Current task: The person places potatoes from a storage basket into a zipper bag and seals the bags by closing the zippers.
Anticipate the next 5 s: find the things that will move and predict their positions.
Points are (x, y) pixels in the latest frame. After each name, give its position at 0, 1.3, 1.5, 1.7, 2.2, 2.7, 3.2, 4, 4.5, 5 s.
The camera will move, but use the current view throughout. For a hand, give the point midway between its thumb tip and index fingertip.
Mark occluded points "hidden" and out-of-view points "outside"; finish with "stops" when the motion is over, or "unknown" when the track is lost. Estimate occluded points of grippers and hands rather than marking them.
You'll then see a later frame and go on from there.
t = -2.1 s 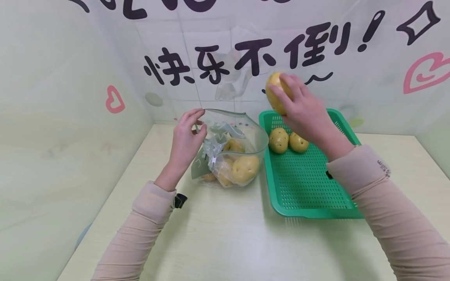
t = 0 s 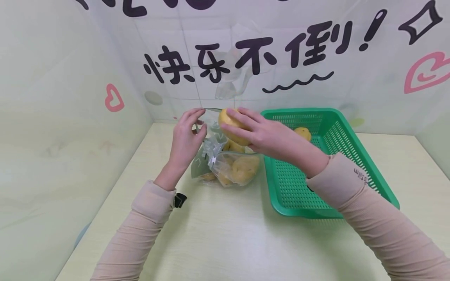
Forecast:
yellow potato: (234, 126) (234, 150) stops
right hand: (231, 135) (245, 122) (250, 119) (254, 118) (267, 118) (276, 122) (280, 127) (286, 133) (287, 136) (286, 141)

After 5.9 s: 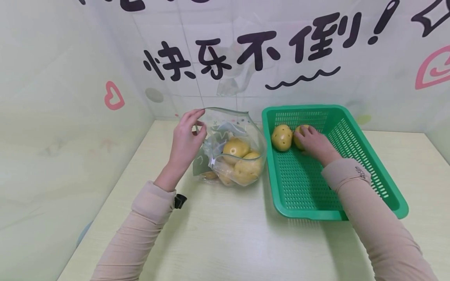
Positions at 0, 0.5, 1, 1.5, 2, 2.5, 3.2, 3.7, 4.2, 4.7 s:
yellow potato: (303, 137) (304, 138) (305, 138) (305, 138) (307, 136) (309, 129) (315, 117) (316, 105) (302, 97) (284, 95)
right hand: (292, 144) (292, 144) (294, 143) (296, 142) (297, 142) (300, 136) (303, 124) (304, 111) (294, 104) (276, 106)

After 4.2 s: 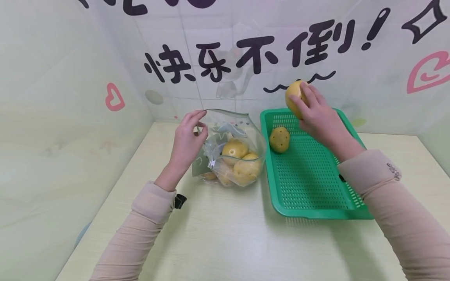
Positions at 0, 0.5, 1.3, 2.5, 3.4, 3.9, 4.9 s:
yellow potato: (299, 99) (282, 97) (257, 106) (239, 123) (235, 128) (226, 161) (226, 161)
right hand: (291, 107) (274, 107) (253, 118) (237, 139) (234, 143) (240, 135) (259, 121)

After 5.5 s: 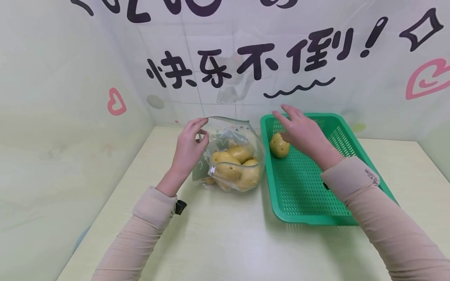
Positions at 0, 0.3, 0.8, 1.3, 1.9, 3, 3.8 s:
right hand: (271, 123) (275, 126) (275, 135) (272, 143) (271, 147) (273, 149) (277, 149)

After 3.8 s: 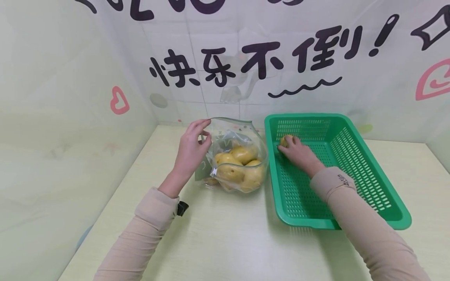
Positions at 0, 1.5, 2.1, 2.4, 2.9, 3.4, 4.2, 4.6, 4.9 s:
yellow potato with dark spots: (288, 145) (301, 125) (300, 105) (294, 99) (270, 102) (247, 119) (238, 137) (242, 151) (244, 151)
right hand: (282, 150) (292, 131) (290, 114) (285, 109) (262, 116) (241, 135) (234, 151) (232, 149) (238, 141)

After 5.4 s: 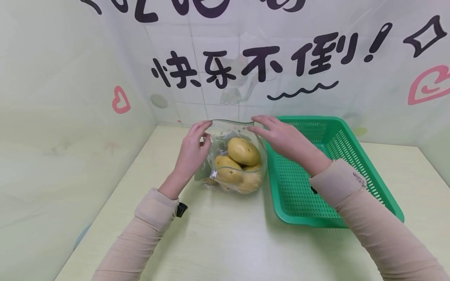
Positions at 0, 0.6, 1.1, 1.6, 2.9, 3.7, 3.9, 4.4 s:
clear zipper bag: (232, 157) (234, 157) (232, 156) (232, 153) (218, 136) (228, 141) (228, 141) (230, 144)
yellow potato: (228, 169) (228, 169) (224, 167) (217, 165) (190, 138) (199, 143) stops
yellow potato with dark spots: (244, 151) (244, 151) (243, 149) (234, 146) (244, 143) (254, 153) stops
left hand: (204, 129) (207, 130) (210, 127) (209, 148) (154, 90) (173, 88) stops
right hand: (253, 130) (246, 129) (253, 126) (255, 115) (271, 94) (279, 95) (276, 97) (274, 81)

